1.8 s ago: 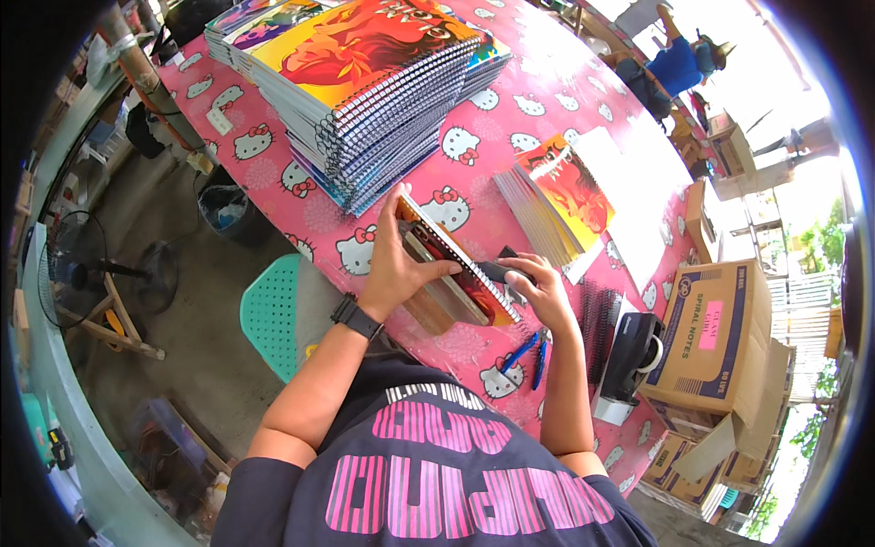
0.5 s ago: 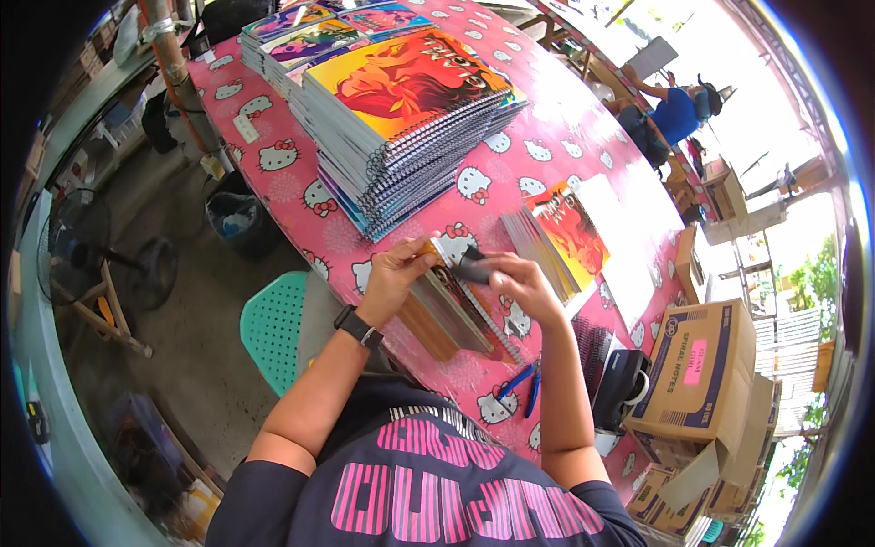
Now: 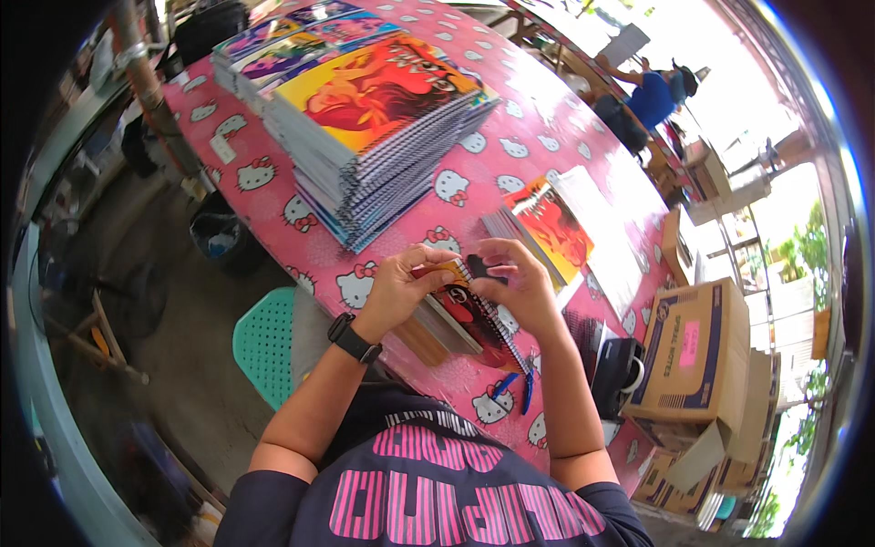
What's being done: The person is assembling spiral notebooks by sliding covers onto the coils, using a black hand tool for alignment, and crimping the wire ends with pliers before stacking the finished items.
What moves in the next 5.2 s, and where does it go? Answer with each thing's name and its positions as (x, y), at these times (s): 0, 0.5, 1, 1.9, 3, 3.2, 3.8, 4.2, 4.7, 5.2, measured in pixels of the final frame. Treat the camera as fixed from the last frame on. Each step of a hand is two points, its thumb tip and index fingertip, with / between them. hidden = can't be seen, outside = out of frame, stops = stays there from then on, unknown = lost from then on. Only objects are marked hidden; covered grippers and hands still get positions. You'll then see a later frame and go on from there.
orange Glam Girl notebook: (479, 315) (483, 324) (479, 261) (383, 96) (386, 87) stops
orange Glam Girl notebook: (551, 227) (551, 227) (551, 227) (546, 234) (434, 290) (436, 281) (439, 284) (440, 278) stops
black spiral coil: hidden hidden hidden hidden (573, 339) (571, 337) (542, 359) (535, 366) stops
left hand: (451, 276)/(455, 259) (478, 295)/(465, 275) (473, 237)/(495, 204) (302, 87)/(280, 62) (407, 249)/(404, 239) (421, 222)/(419, 221) (496, 349)/(501, 315) (497, 341)/(510, 310) stops
right hand: (473, 283)/(481, 250) (481, 296)/(502, 287) (506, 234)/(532, 179) (567, 269)/(574, 275) (562, 348)/(573, 343) (562, 344)/(573, 343) (547, 347)/(546, 334) (511, 350)/(514, 337) (510, 349)/(515, 341) (506, 352)/(513, 330)

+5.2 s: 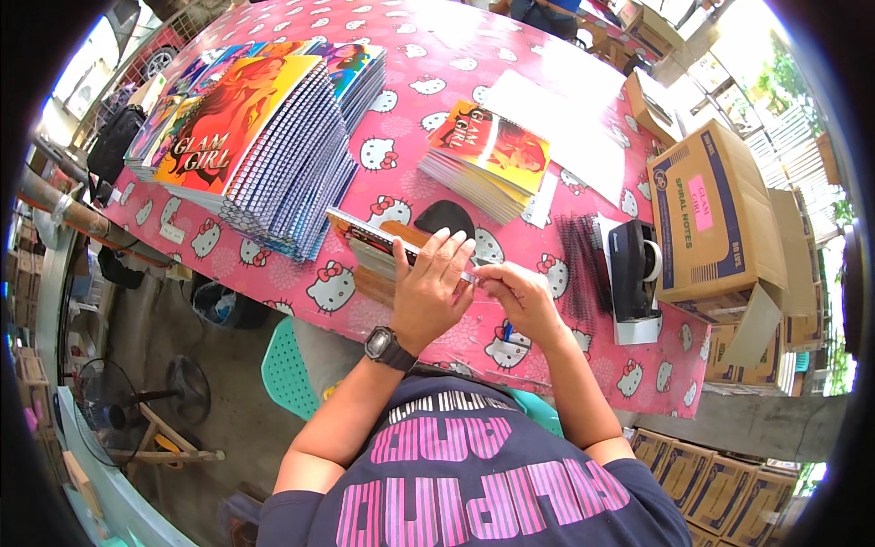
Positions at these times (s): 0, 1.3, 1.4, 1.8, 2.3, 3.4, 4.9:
orange Glam Girl notebook: (398, 243) (391, 248) (387, 245) (399, 247) (401, 254) (406, 255) (409, 276)
black hand tool: (444, 219) (465, 248) (475, 248) (484, 280) (464, 255) (432, 230) hidden
black spiral coil: (513, 290) (494, 305) (494, 309) (499, 302) (488, 286) (462, 276) hidden
left hand: (472, 283)/(469, 241) (470, 299)/(466, 282) (470, 298)/(466, 265) (439, 286)/(443, 237) (425, 273)/(419, 220) (352, 233)/(346, 210) (419, 249)/(402, 231)
right hand: (483, 291)/(478, 266) (457, 277)/(459, 240) (477, 265)/(472, 247) (490, 285)/(474, 268) (480, 268)/(461, 257) (447, 232)/(422, 232) (414, 252)/(411, 221)

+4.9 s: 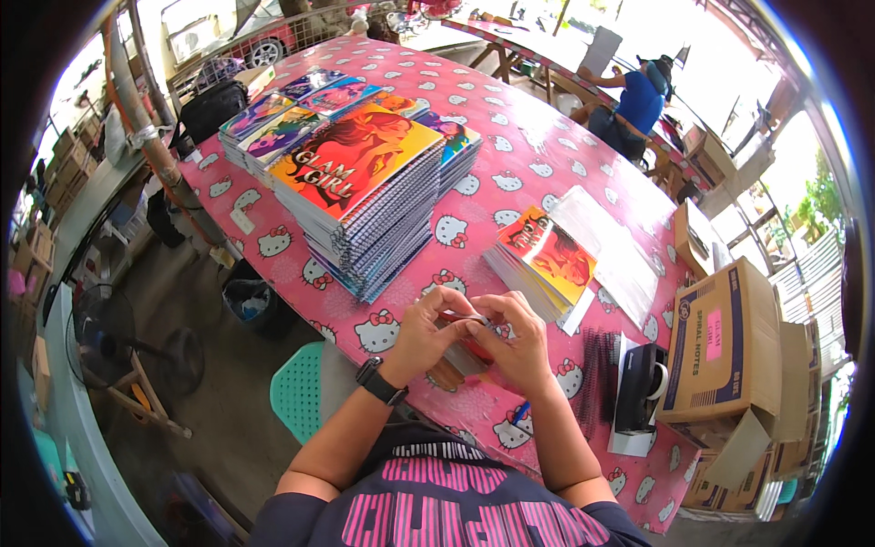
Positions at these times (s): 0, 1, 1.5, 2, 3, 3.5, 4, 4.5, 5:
orange Glam Girl notebook: (469, 342) (351, 152) stops
orange Glam Girl notebook: (550, 253) (550, 253) (550, 253) (561, 270) (462, 316) (447, 322) (449, 317) (446, 311) (441, 312)
black spiral coil: hidden hidden hidden hidden (588, 357) (596, 352) (543, 386) (540, 384) (530, 380)
left hand: (474, 324)/(465, 306) (276, 164)/(267, 157) (264, 156)/(282, 149) (361, 263)/(352, 221) (412, 273)/(418, 260) (427, 285)/(406, 248) (501, 366)/(506, 338) (495, 361)/(501, 354) (499, 378)/(504, 364)
right hand: (472, 325)/(478, 300) (444, 136)/(444, 127) (455, 137)/(454, 129) (588, 304)/(592, 306) (573, 364)/(588, 356) (593, 367)/(607, 337) (519, 371)/(517, 359) (512, 376)/(515, 367) (495, 326)/(492, 308)

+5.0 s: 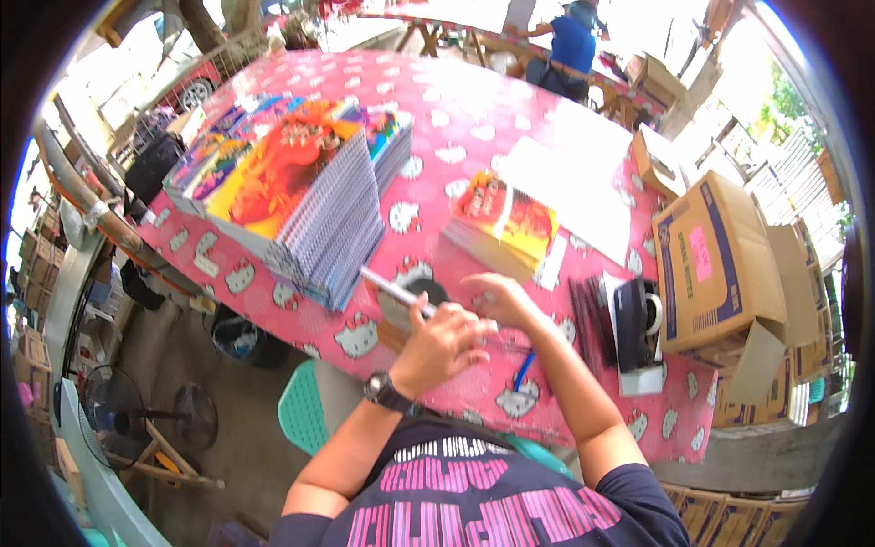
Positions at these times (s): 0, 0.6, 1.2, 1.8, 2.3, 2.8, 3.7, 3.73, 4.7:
orange Glam Girl notebook: (410, 299) (414, 303) (406, 298) (418, 307) (425, 310) (426, 311) (428, 313) (426, 311) (441, 324)
black hand tool: (427, 291) (489, 301) (491, 308) (493, 313) (479, 309) (462, 302) (428, 275) (422, 276) (430, 278)
black spiral coil: (517, 346) (520, 350) (507, 358) (503, 351) (497, 348) (484, 341) (453, 317) (449, 315) hidden
left hand: (484, 351)/(486, 336) (489, 342)/(487, 334) (476, 340)/(477, 321) (450, 332)/(449, 295) (436, 325)/(433, 283) (407, 300)/(369, 259) (387, 289)/(376, 264) (386, 287)/(376, 262) (435, 298)/(417, 277)
right hand: (471, 300)/(464, 282) (492, 310)/(501, 298) (491, 330)/(487, 306) (496, 317)/(484, 315) (482, 308)/(467, 306) (473, 301)/(455, 296) (428, 275)/(416, 275) (426, 275)/(413, 275) (431, 298)/(430, 269)

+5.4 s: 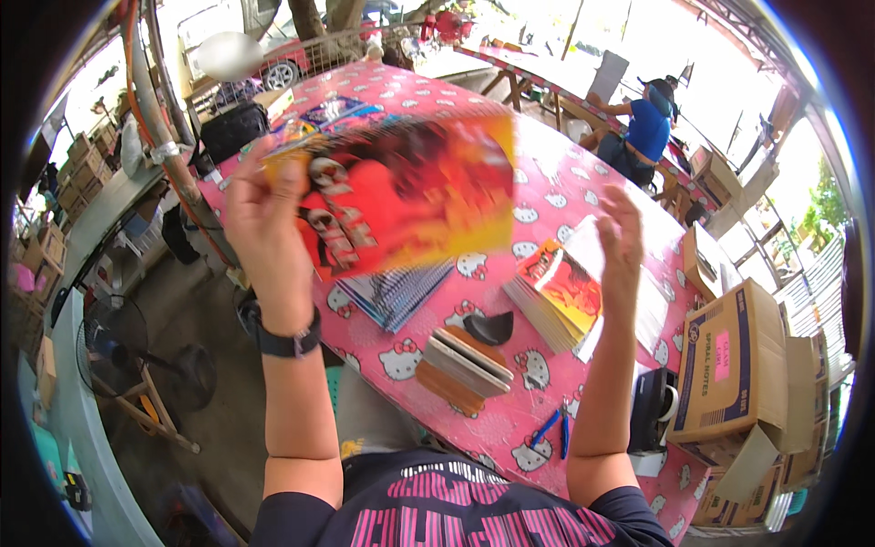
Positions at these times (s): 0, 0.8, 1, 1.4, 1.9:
orange Glam Girl notebook: (399, 194) (387, 191) (376, 187) stops
left hand: (304, 166)/(292, 151) (312, 190)/(321, 175) (290, 191)/(289, 175) (389, 254)/(389, 226) (380, 265)/(377, 213)
right hand: (590, 218)/(606, 187) (465, 168)/(456, 157) (511, 183)/(511, 168) (586, 313)/(601, 312) (580, 310)/(583, 315)

